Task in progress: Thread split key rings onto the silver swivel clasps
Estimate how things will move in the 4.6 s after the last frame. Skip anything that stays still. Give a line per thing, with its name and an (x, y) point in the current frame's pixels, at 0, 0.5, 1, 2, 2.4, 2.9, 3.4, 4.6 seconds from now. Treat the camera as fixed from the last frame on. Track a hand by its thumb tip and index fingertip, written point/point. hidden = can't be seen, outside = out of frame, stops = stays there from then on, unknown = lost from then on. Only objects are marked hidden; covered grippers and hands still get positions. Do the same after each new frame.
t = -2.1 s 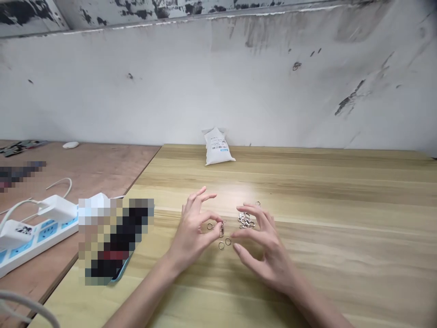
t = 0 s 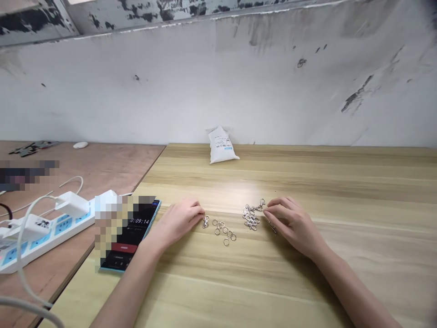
silver swivel clasp: (206, 221) (206, 222) (237, 234) (239, 233) (237, 231) (275, 204) (272, 209) (272, 209)
silver swivel clasp: hidden hidden hidden hidden hidden hidden (207, 217) (238, 239)
left hand: (201, 214)/(203, 219) (204, 211)/(206, 215) (227, 230)/(233, 235) (228, 229)/(232, 233) (223, 217)/(226, 221) (216, 223)/(218, 227) (206, 220)/(209, 224) (233, 238)/(243, 240)
right hand: (268, 213)/(265, 217) (261, 217)/(257, 219) (240, 234)/(234, 244) (241, 231)/(239, 245) (236, 231)/(232, 236) (278, 205)/(273, 203) (273, 208)/(270, 200) (236, 238)/(244, 258)

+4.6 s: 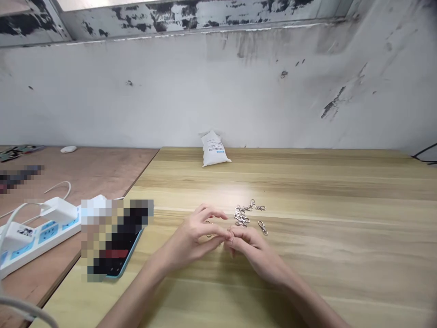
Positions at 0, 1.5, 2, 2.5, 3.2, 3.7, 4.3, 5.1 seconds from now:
silver swivel clasp: (229, 237) (224, 231) (251, 223) (272, 217) hidden hidden hidden hidden
split key ring: hidden hidden hidden hidden hidden hidden (212, 208) (220, 214)
pile of silver swivel clasps: (242, 215) (242, 215) (242, 215) (242, 215) (239, 225) (241, 210) stops
bunch of split key rings: (216, 233) (216, 233) (216, 233) (216, 233) (204, 218) (195, 208) (192, 204) (192, 204)
left hand: (223, 236)/(233, 238) (218, 224)/(222, 228) (215, 226)/(217, 230) (217, 224)/(218, 215) (210, 211)/(212, 198) (198, 213)/(203, 209) (203, 205)/(205, 207) (218, 214)/(219, 217)
right hand: (227, 236)/(234, 255) (229, 232)/(230, 243) (233, 246)/(222, 244) (272, 222)/(270, 211) (237, 211)/(232, 200) (257, 224)/(257, 224) (255, 219)/(253, 224) (240, 217)/(238, 223)

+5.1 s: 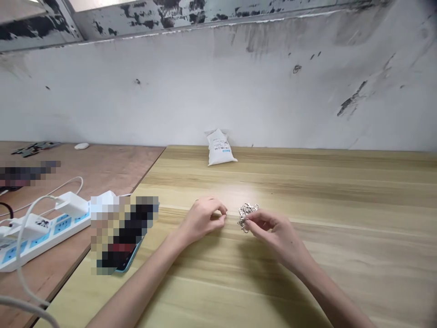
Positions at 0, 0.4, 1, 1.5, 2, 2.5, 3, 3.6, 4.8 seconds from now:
silver swivel clasp: (243, 221) (235, 222) (229, 225) (234, 221) hidden hidden hidden (230, 225) hidden
split key ring: (225, 214) (226, 215) (227, 222) (229, 225) hidden hidden hidden (226, 225) hidden
left hand: (223, 214)/(224, 217) (224, 217)/(226, 218) (226, 222)/(227, 224) (227, 225)/(226, 228) (229, 224)/(227, 225) (235, 229)/(233, 229) (231, 228)/(232, 223) (224, 222)/(222, 227) (229, 222)/(230, 225)
right hand: (246, 219)/(243, 224) (240, 224)/(238, 229) (235, 229)/(228, 230) (241, 219)/(238, 220) (229, 232)/(226, 222) (233, 228)/(224, 222) (233, 227)/(228, 226) (233, 228)/(227, 232) (237, 227)/(236, 236)

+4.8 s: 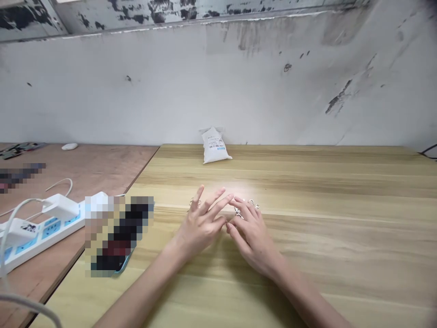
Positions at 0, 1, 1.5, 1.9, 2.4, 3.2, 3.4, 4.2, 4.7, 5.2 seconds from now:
split key ring: hidden (198, 209) (220, 216) (225, 214) (227, 216) (231, 215) (232, 215) (234, 219) (230, 217) (232, 223)
left hand: (224, 218)/(225, 221) (197, 210)/(197, 211) (217, 214)/(219, 217) (222, 215)/(225, 216) (221, 217)/(223, 217) (227, 207)/(226, 215) (227, 212)/(226, 218) (232, 219)/(235, 223) (227, 215)/(230, 218) (227, 222)/(228, 224)
right hand: (232, 223)/(231, 232) (240, 221)/(240, 223) (237, 221)/(236, 224) (237, 219)/(236, 221) (238, 219)/(236, 221) (244, 214)/(242, 216) (241, 218)/(239, 220) (234, 218)/(232, 219) (236, 219)/(229, 219) (235, 224)/(228, 225)

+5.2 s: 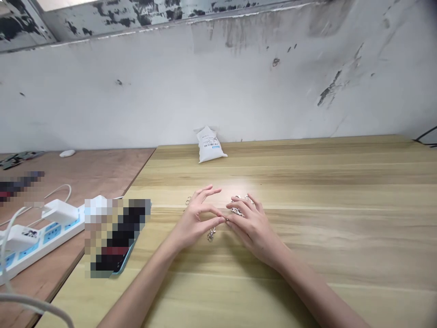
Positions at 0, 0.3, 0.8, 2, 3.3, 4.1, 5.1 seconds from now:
silver swivel clasp: (226, 220) (230, 224) (219, 246) stops
split key ring: (226, 219) (226, 223) (214, 242) stops
silver swivel clasp: hidden hidden hidden (232, 212) (225, 222) (224, 218) (224, 223)
split key ring: hidden hidden hidden (197, 200) (217, 212) (221, 217) (221, 218)
left hand: (222, 219)/(224, 221) (220, 219)/(221, 223) (205, 216)/(209, 215) (196, 202)/(196, 202) (217, 214)/(218, 212) (222, 220)/(224, 221) (215, 221)/(217, 223)
right hand: (231, 220)/(224, 221) (235, 224)/(232, 231) (238, 212)/(240, 217) (236, 211)/(236, 217) (228, 215)/(224, 217) (226, 219)/(227, 228) (223, 216)/(222, 227)

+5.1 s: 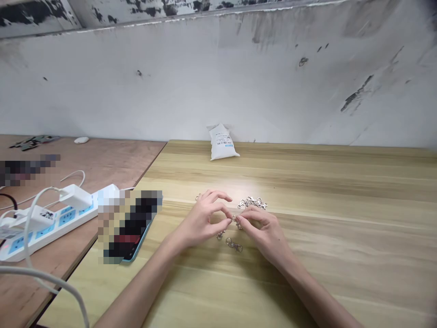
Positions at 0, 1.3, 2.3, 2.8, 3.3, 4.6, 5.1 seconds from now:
split key ring: (233, 218) (216, 217) (219, 212) (220, 212) (223, 213) (232, 216) (230, 218)
left hand: (228, 220)/(231, 222) (209, 203)/(208, 206) (219, 212)/(218, 215) (219, 212)/(219, 215) (222, 214)/(222, 217) (231, 214)/(232, 218) (228, 217)/(228, 220)
right hand: (238, 216)/(236, 227) (242, 219)/(241, 224) (245, 222)/(246, 225) (239, 221)/(242, 228) (244, 212)/(241, 217) (237, 219)/(229, 218) (240, 218)/(234, 221)

